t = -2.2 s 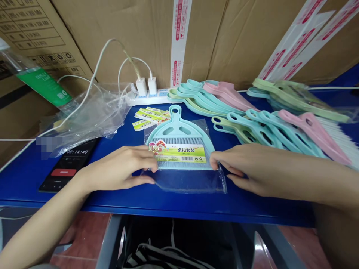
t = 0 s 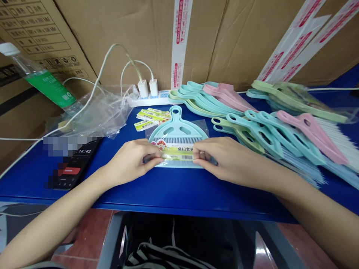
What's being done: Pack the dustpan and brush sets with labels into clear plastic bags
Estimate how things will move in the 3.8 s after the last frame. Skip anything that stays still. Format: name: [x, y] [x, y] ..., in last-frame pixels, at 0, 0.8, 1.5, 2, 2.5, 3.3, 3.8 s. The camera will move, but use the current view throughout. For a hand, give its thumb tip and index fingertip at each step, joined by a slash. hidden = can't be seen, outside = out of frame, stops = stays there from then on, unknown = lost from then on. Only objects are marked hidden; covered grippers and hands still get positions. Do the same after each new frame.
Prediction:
left hand: [161, 158]/[158, 163] [155, 155]/[154, 154] [152, 154]/[155, 147] [151, 159]/[156, 152] [150, 157]/[158, 142] [144, 157]/[155, 152] [148, 158]/[171, 165]
right hand: [197, 157]/[201, 164] [203, 151]/[189, 148] [210, 154]/[188, 146] [213, 159]/[192, 153] [210, 158]/[192, 150] [210, 156]/[194, 149] [213, 156]/[193, 149]

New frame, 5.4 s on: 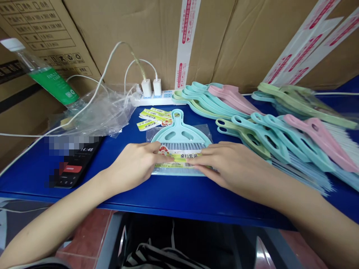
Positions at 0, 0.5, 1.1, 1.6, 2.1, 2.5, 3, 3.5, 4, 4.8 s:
left hand: [148, 157]/[169, 161] [139, 154]/[159, 161] [138, 152]/[150, 161] [159, 152]/[152, 158] [157, 158]/[173, 159] [156, 160]/[176, 159] [156, 160]/[173, 160] [154, 160]/[168, 162] [151, 155]/[164, 162] [140, 154]/[153, 162]
right hand: [194, 163]/[188, 167] [212, 163]/[206, 166] [209, 155]/[222, 167] [204, 153]/[222, 163] [198, 158]/[192, 162] [188, 165]/[185, 166] [189, 161]/[186, 166] [195, 161]/[188, 165] [205, 162]/[202, 170] [211, 160]/[212, 169]

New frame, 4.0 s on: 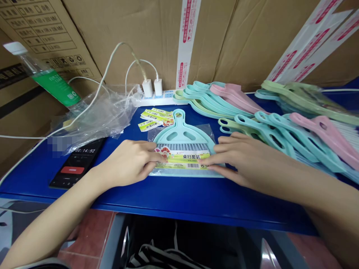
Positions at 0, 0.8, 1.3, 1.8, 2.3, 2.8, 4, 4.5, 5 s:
left hand: [153, 156]/[166, 162] [141, 155]/[155, 163] [149, 156]/[154, 163] [159, 167]/[165, 173] [165, 172]/[170, 175] [163, 167]/[166, 173] [151, 158]/[157, 168] [148, 158]/[150, 169] [151, 155]/[153, 167]
right hand: [208, 162]/[205, 170] [214, 161]/[215, 169] [211, 154]/[218, 166] [204, 160]/[198, 167] [194, 170]/[190, 173] [198, 162]/[199, 172] [215, 160]/[217, 172] [218, 159]/[218, 170] [219, 157]/[231, 171]

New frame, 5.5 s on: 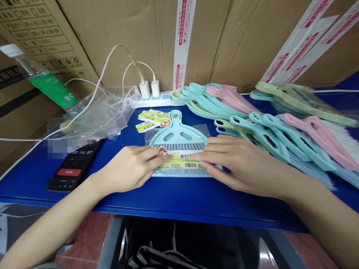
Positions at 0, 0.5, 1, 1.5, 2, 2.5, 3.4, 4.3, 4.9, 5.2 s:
left hand: [153, 163]/[169, 160] [152, 164]/[172, 161] [155, 165]/[177, 161] [150, 156]/[159, 154] [152, 152]/[155, 150] [153, 153]/[157, 152] [154, 163]/[163, 162] [155, 167]/[174, 164] [154, 168]/[176, 163] [158, 168]/[178, 163]
right hand: [200, 162]/[190, 165] [188, 170]/[180, 167] [188, 166]/[184, 167] [185, 171]/[175, 167] [188, 170]/[181, 169] [191, 166]/[185, 168] [183, 172]/[174, 164] [195, 159]/[194, 164] [194, 164]/[191, 168] [191, 167]/[181, 164]

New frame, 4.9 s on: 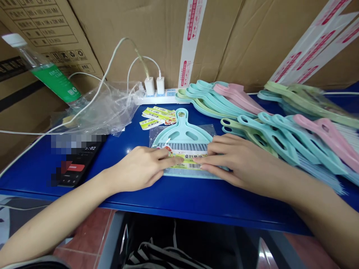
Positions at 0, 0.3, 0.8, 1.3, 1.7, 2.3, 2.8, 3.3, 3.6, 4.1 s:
bagged light blue dustpan and brush set: [183, 148] [184, 148] [185, 149] [184, 149] [184, 148] [184, 149] [184, 148] [183, 139] [182, 134] [207, 151]
left hand: [158, 166]/[180, 161] [162, 165]/[182, 162] [151, 155]/[167, 162] [145, 153]/[154, 163] [147, 144]/[147, 149] [153, 153]/[141, 158] [150, 154]/[141, 161] [160, 156]/[148, 165] [163, 162]/[153, 167] [165, 160]/[165, 134]
right hand: [201, 163]/[196, 166] [198, 166]/[186, 163] [211, 162]/[223, 174] [215, 156]/[232, 171] [211, 151]/[240, 162] [213, 162]/[236, 168] [205, 161]/[233, 166] [205, 140]/[219, 139] [201, 129]/[205, 120] [216, 118]/[209, 120]

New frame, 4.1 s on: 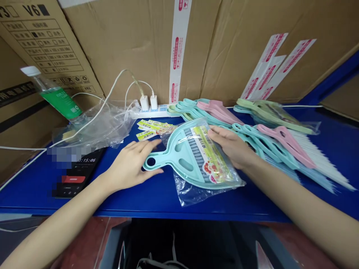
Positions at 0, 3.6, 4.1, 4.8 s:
bagged light blue dustpan and brush set: [195, 157] [271, 105] [276, 103] [288, 101]
left hand: [160, 167]/[160, 145] [159, 155]/[156, 148] [158, 155]/[157, 152] [193, 140]/[182, 144]
right hand: [200, 130]/[195, 131] [271, 94]/[274, 103] unknown

